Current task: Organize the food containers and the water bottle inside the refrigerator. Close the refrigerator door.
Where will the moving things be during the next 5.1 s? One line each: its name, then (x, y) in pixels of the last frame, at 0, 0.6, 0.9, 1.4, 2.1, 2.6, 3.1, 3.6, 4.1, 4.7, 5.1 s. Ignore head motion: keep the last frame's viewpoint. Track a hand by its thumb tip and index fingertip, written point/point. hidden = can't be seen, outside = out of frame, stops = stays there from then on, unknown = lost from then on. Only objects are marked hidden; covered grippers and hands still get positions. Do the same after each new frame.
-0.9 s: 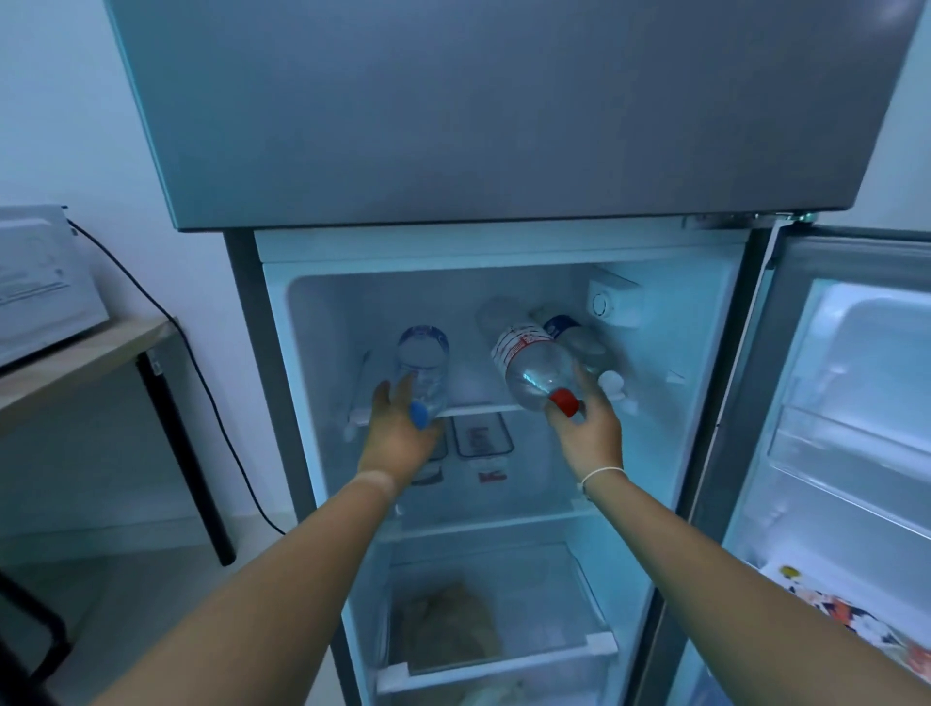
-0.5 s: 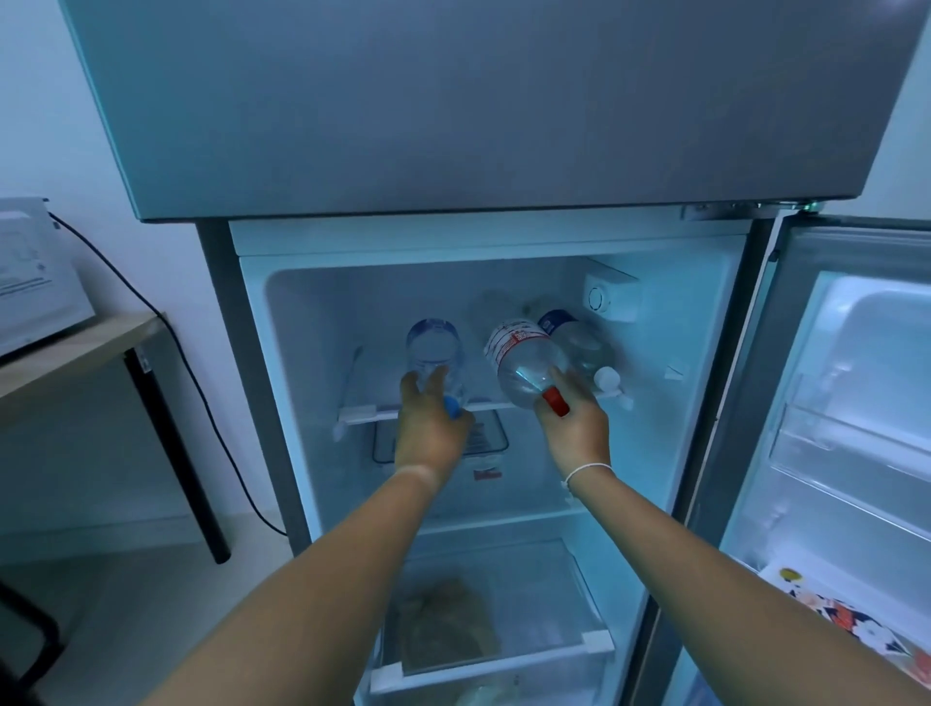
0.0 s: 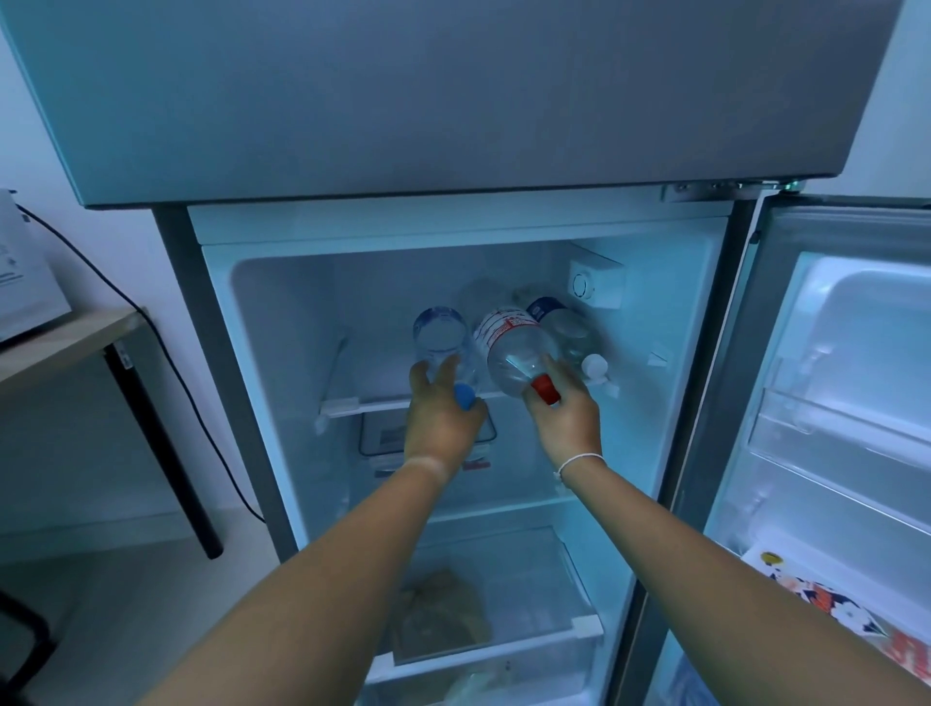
left hand: (476, 398)/(453, 352) (467, 400)/(434, 352) (463, 420)/(427, 371) (497, 537)/(443, 456) outside/(674, 585) unknown
right hand: (526, 386)/(540, 352) (519, 390)/(538, 357) (521, 414)/(554, 369) (558, 515)/(595, 442) outside unknown

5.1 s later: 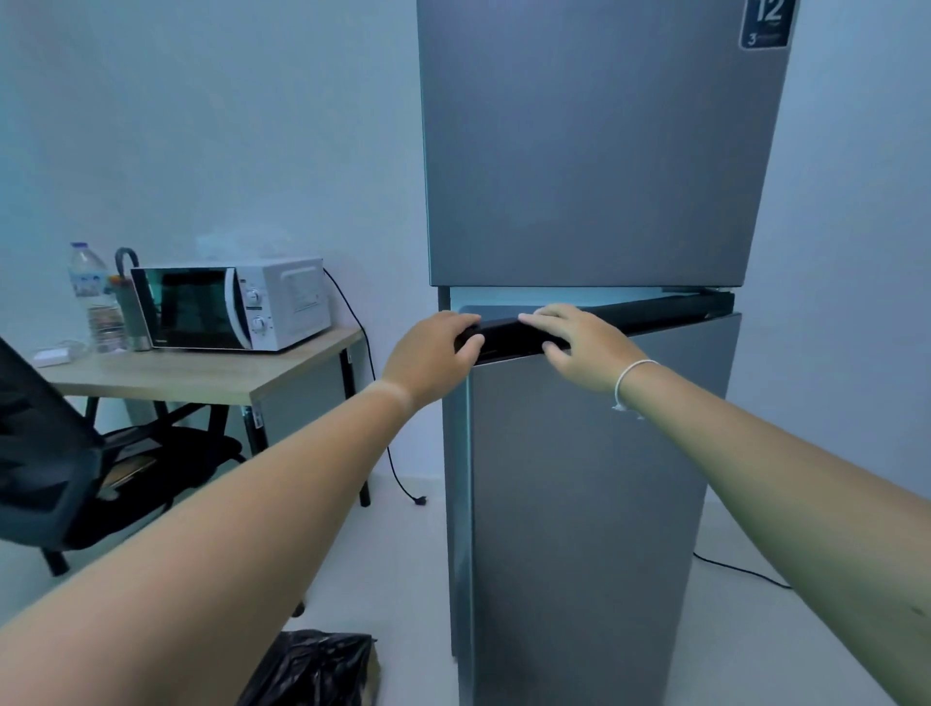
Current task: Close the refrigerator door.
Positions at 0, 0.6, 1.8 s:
gray lower refrigerator door: (589, 509) (582, 495) (572, 474)
left hand: (478, 334)/(480, 322) (478, 336)/(453, 298) (474, 339)/(460, 299)
right hand: (549, 339)/(519, 312) (562, 350)/(570, 323) (549, 339)/(559, 301)

